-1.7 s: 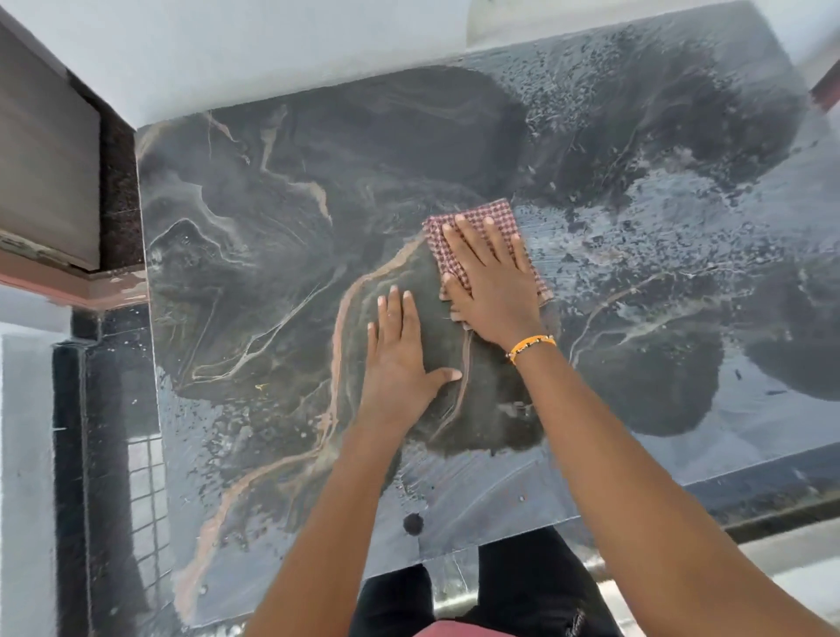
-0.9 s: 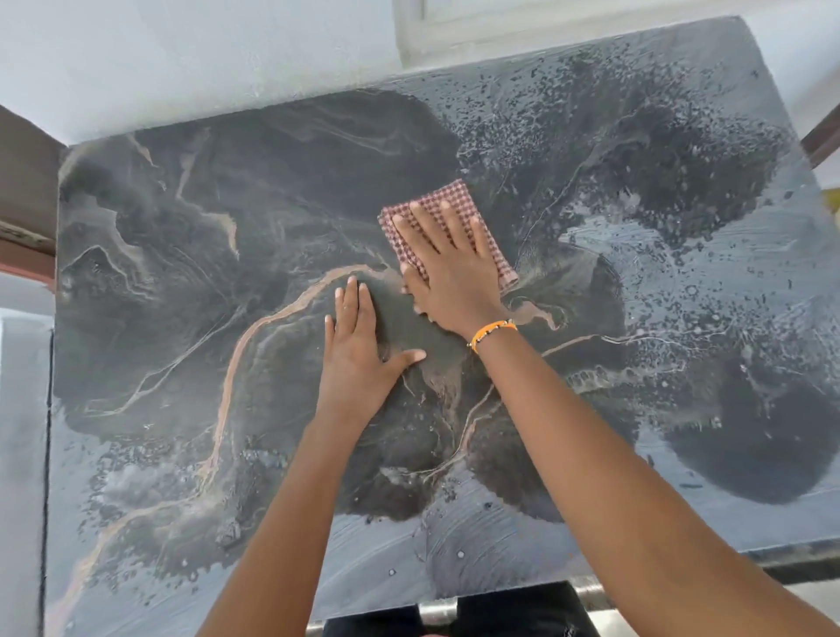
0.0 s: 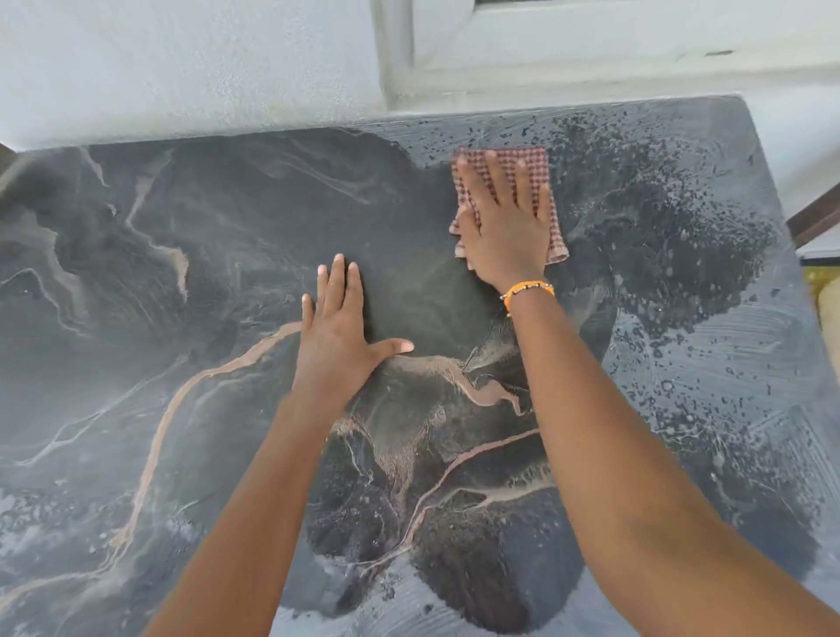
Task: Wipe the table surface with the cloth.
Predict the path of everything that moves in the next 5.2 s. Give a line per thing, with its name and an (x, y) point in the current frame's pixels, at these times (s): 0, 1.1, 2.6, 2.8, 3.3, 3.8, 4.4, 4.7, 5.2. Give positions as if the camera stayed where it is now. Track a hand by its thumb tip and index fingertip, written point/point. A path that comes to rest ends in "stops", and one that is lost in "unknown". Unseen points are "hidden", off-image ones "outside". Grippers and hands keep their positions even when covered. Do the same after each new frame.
red checkered cloth: (507, 204) (619, 171) (370, 269) (540, 276) (467, 334) (723, 337) (647, 296) (779, 253) (644, 232)
left hand: (410, 338)/(350, 259) (434, 342)/(371, 251) (426, 438)/(351, 356) (427, 441)/(365, 354) (427, 447)/(357, 361) (621, 433)/(558, 336) (637, 415)/(577, 320) (652, 362)/(593, 267) (649, 358)/(592, 265)
right hand: (469, 211)/(467, 163) (585, 166)/(604, 127) (346, 303)/(311, 265) (506, 282)/(495, 231) (418, 336)/(422, 283) (679, 346)/(676, 294) (604, 326)/(596, 273) (734, 256)/(743, 208) (608, 237)/(602, 183)

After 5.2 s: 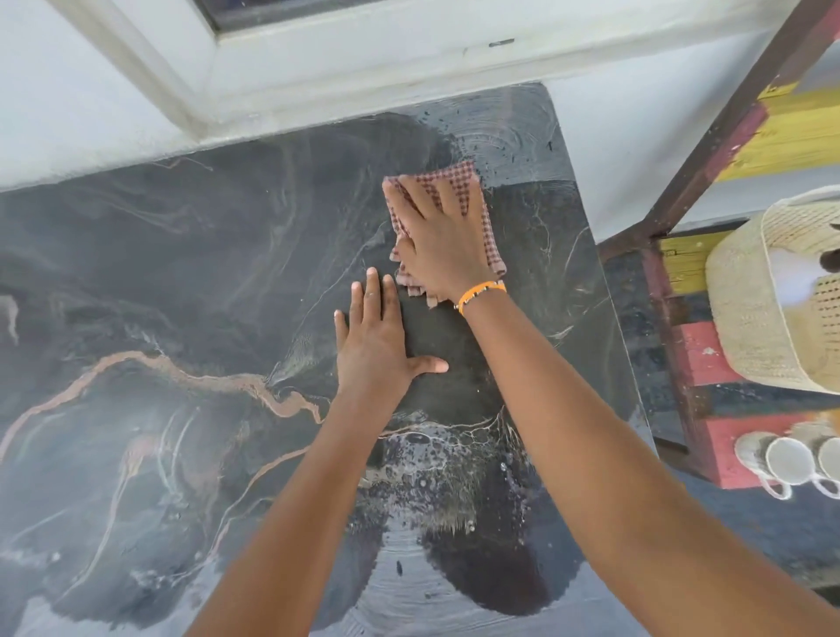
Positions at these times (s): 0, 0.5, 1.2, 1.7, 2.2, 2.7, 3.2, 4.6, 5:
red checkered cloth: (444, 230) (535, 216) (540, 143) (415, 159) (553, 178) (380, 179) (393, 281) (526, 492) (274, 523)
left hand: (446, 355)/(384, 270) (446, 312)/(379, 240) (445, 311)/(378, 238) (443, 311)/(378, 238) (443, 308)/(378, 237) (368, 410)/(284, 349) (387, 499)/(302, 420) (386, 629)/(313, 532) outside/(185, 592)
right hand: (405, 239)/(394, 187) (492, 210)/(507, 156) (516, 136)/(526, 87) (382, 167)/(364, 123) (527, 170)/(536, 120) (342, 188)/(342, 135) (360, 296)/(339, 248) (483, 480)/(495, 424) (240, 555)/(210, 506)

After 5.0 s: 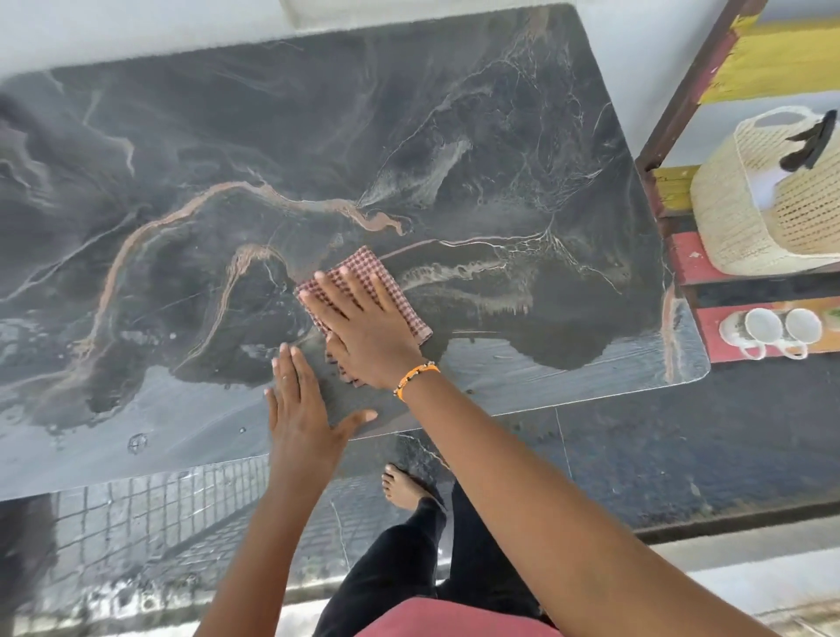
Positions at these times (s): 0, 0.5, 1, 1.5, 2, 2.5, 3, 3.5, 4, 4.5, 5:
red checkered cloth: (362, 313) (355, 359) (261, 233) (205, 286) (149, 288) outside (120, 328) outside (169, 385) outside (64, 455)
left hand: (377, 407)/(296, 347) (322, 441)/(231, 386) (226, 389)/(147, 359) (189, 372)/(102, 337) (100, 398)/(14, 352) outside outside outside outside outside outside
right hand: (335, 335)/(312, 292) (310, 365)/(325, 312) (221, 242)/(224, 193) (186, 321)/(159, 279) (110, 311)/(113, 259) outside (89, 336)/(107, 286) outside (138, 402)/(160, 343) outside (40, 495)/(26, 447)

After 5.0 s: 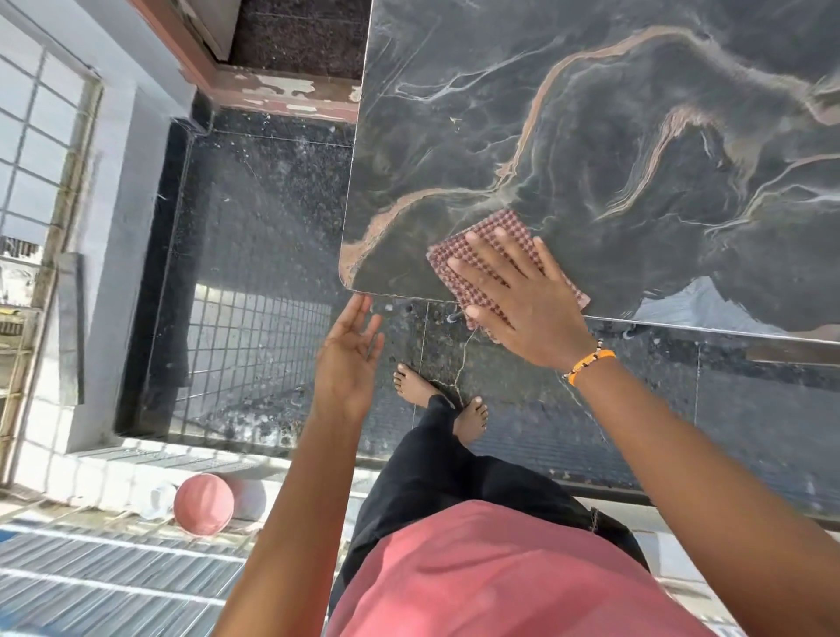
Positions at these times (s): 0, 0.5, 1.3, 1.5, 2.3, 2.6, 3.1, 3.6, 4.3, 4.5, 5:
red checkered cloth: (504, 272) (529, 282) (618, 275) (759, 294) (635, 281) (789, 303) outside outside outside outside outside
left hand: (364, 334)/(363, 294) (369, 335)/(362, 292) (482, 351)/(506, 328) (550, 370)/(578, 335) (584, 382)/(604, 364) (666, 354)/(692, 348) (774, 345)/(835, 300) (809, 346)/outside outside outside outside
right hand: (471, 304)/(459, 255) (467, 276)/(517, 242) (582, 300)/(578, 250) (716, 296)/(726, 249) (592, 299)/(579, 263) (738, 310)/(736, 272) outside outside outside outside outside

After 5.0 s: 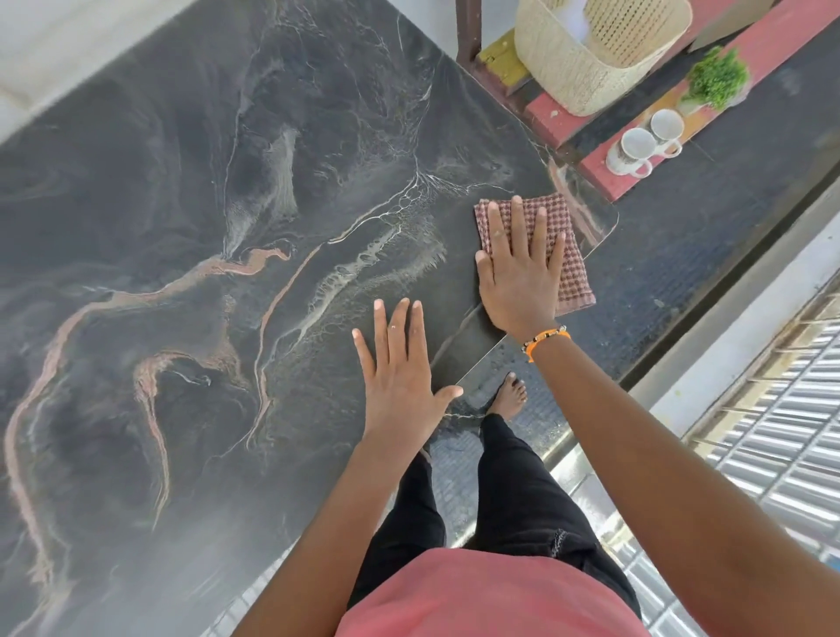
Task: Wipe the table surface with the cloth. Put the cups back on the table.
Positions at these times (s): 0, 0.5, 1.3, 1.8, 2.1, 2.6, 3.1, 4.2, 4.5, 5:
red checkered cloth: (533, 253) (426, 304) (587, 218) (692, 106) (649, 80) (646, 53) (614, 51) (601, 66) stops
white cup: (634, 150) (634, 150) (634, 150) (634, 150) (634, 150) (634, 150) (634, 150) (634, 150) (634, 150) (627, 134)
left hand: (460, 381)/(412, 299) (434, 399)/(351, 330) (603, 273)/(562, 204) (691, 73)/(678, 79) (667, 76)/(648, 58) (643, 14)/(635, 30) (620, 23)/(578, 32) (655, 100)/(667, 102) (662, 160)/(666, 155) (628, 146)/(648, 134)
right hand: (484, 254)/(497, 212) (399, 350)/(372, 312) (614, 183)/(587, 192) (766, 68)/(720, 45) (721, 11)/(683, 23) (683, 7)/outside outside (700, 54)/(686, 63) (683, 142)/(676, 148) (670, 126)/(662, 147)

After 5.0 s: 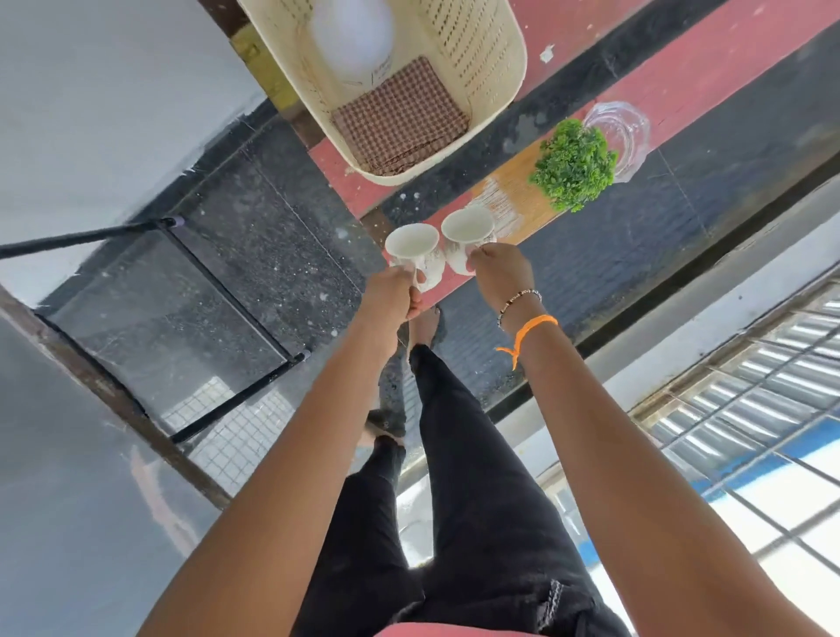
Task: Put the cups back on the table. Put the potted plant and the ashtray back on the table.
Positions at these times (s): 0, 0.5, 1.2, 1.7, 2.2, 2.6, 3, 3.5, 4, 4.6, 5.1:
white cup: (413, 252) (167, 346) outside outside outside outside outside outside outside hidden hidden
white cup: (469, 234) (205, 333) outside outside outside outside outside outside outside hidden hidden
left hand: (406, 280)/(424, 279) (165, 392)/(187, 432) outside outside outside outside outside outside outside outside (213, 573)/(210, 609)
right hand: (475, 251)/(468, 271) (252, 350)/(244, 424) outside outside outside outside outside outside outside outside (333, 570)/(290, 632)

